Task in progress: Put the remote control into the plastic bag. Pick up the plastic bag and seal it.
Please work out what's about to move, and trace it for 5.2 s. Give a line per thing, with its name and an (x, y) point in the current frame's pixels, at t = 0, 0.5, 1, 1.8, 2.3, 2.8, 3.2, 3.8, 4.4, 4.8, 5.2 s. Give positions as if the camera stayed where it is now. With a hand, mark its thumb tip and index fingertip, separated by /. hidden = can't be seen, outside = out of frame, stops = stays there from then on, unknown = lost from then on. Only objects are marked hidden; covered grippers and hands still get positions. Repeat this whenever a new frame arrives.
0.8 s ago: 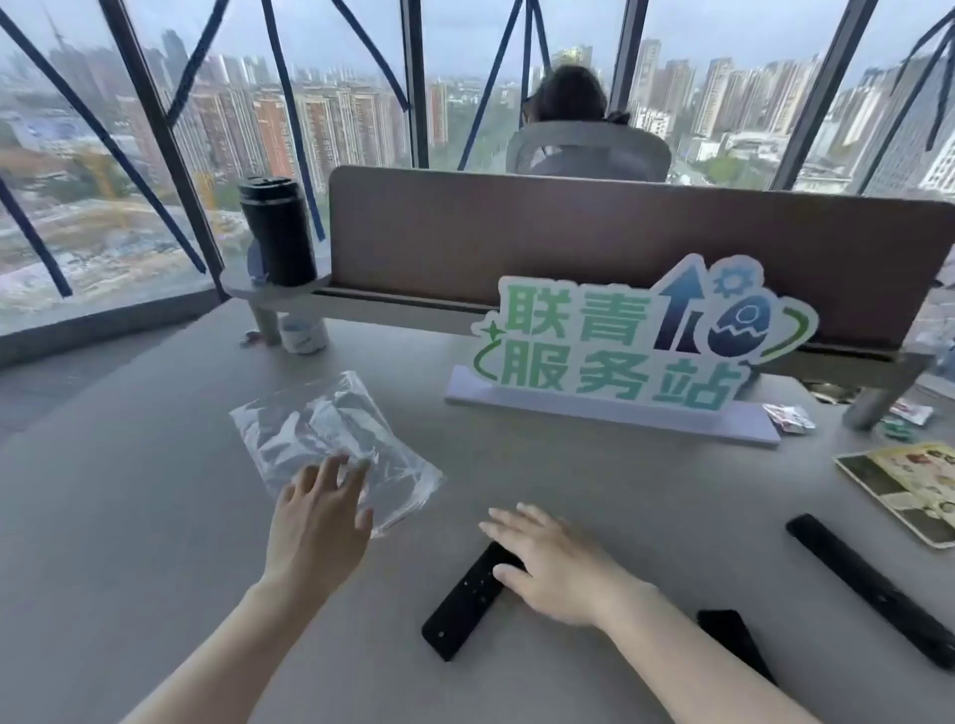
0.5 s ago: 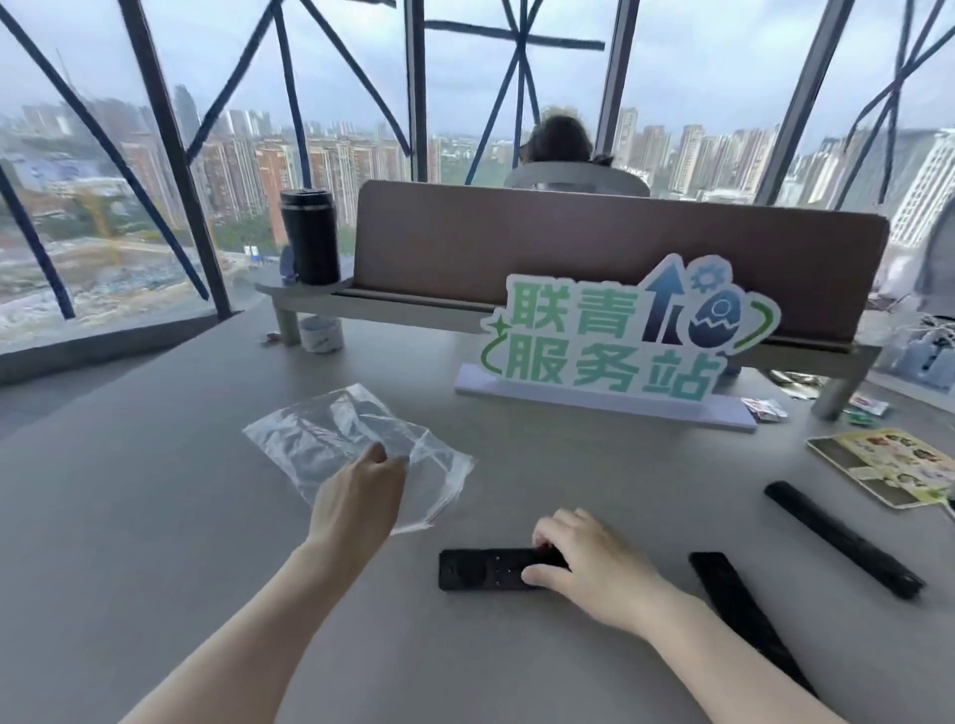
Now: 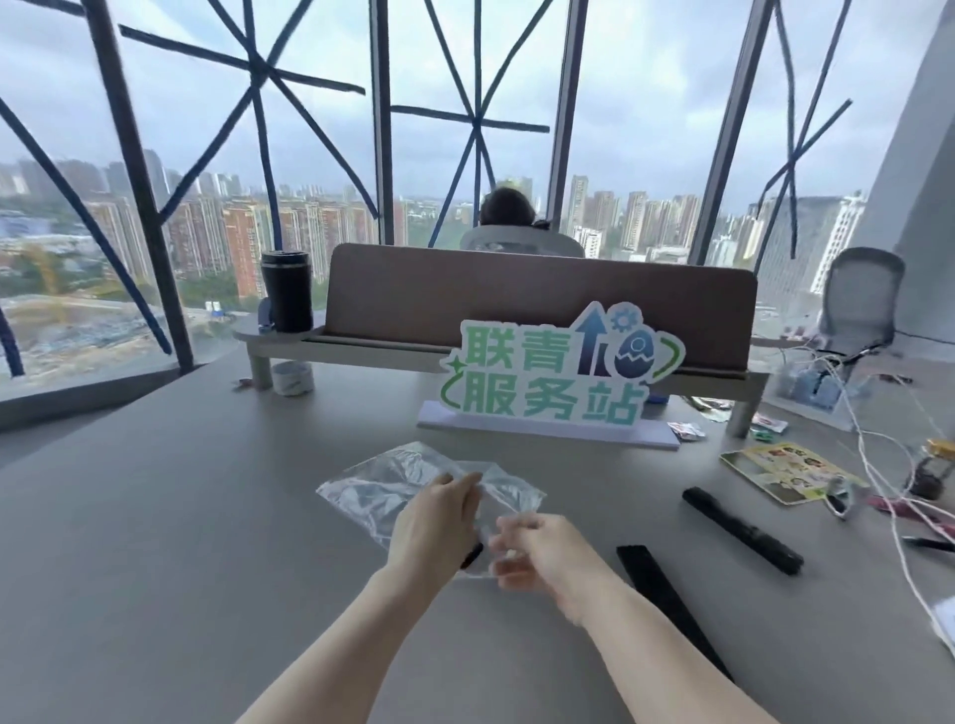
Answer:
clear plastic zip bag: (425, 500) (443, 510) (506, 523) (504, 525) (498, 528) (486, 525) (507, 508) (610, 529) (685, 540) (684, 534) (672, 536)
short black remote control: (467, 552) (454, 508) (454, 508) hidden hidden hidden hidden (539, 596) (590, 596) (583, 600) (578, 595)
wide black remote control: (667, 605) (671, 627) (594, 558) (563, 558) hidden hidden hidden (603, 619) (659, 625) (651, 622) (649, 618)
long slim black remote control: (742, 530) (742, 530) (742, 530) (742, 540) (578, 570) (532, 568) (570, 581) (657, 610) (723, 633) (720, 634) (714, 631)
left hand: (476, 482)/(484, 470) (525, 509)/(532, 498) (598, 498)/(603, 484) (560, 511)/(567, 506) (552, 513)/(556, 525) (512, 571)/(525, 533) (447, 474)/(462, 462) (503, 403)/(509, 400) (616, 384)/(626, 392) (641, 366)/(653, 378) (629, 365)/(636, 375)
right hand: (504, 531)/(491, 538) (672, 622)/(726, 657) (629, 562)/(620, 579) (747, 564)/(756, 573) (598, 576)/(594, 592) (585, 552)/(585, 569) (611, 478)/(592, 467) (694, 373)/(689, 392) (649, 396)/(643, 362) (643, 373)/(652, 376) (648, 357)/(652, 375)

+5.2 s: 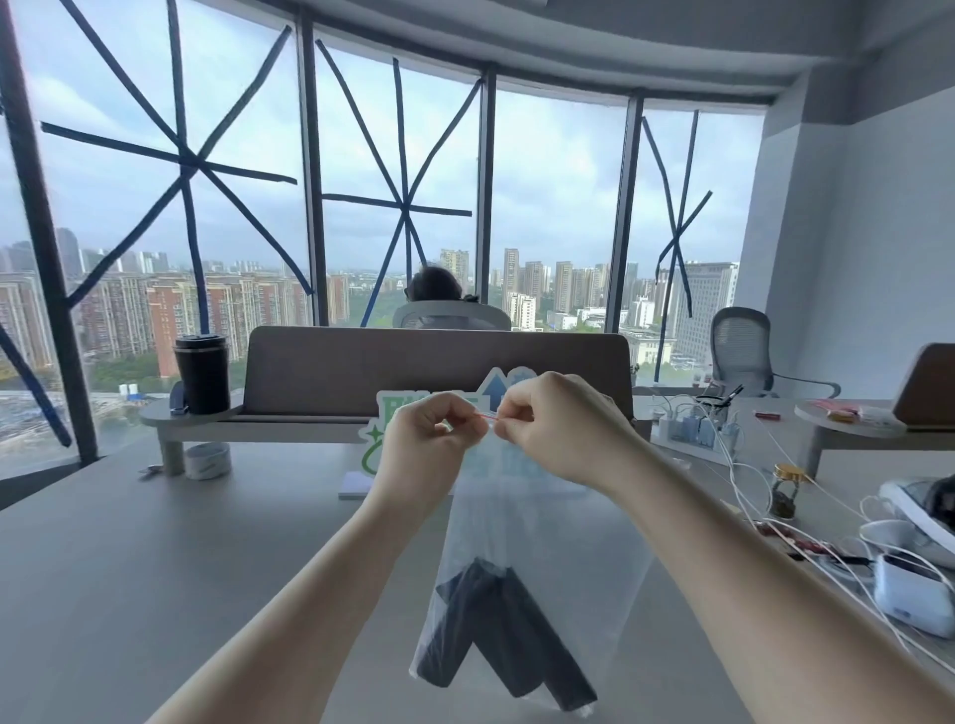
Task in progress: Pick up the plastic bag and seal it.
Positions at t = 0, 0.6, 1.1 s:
clear plastic zip bag: (522, 564) (455, 534) (412, 545)
short black remote control: (449, 630) (382, 595) (340, 611)
wide black remote control: (503, 639) (432, 610) (398, 631)
long slim black remote control: (548, 639) (472, 614) (438, 627)
left hand: (481, 423)/(482, 431) (387, 413)/(388, 421) (319, 419)/(321, 417)
right hand: (493, 415)/(499, 430) (545, 439)/(553, 459) (515, 418)/(521, 436)

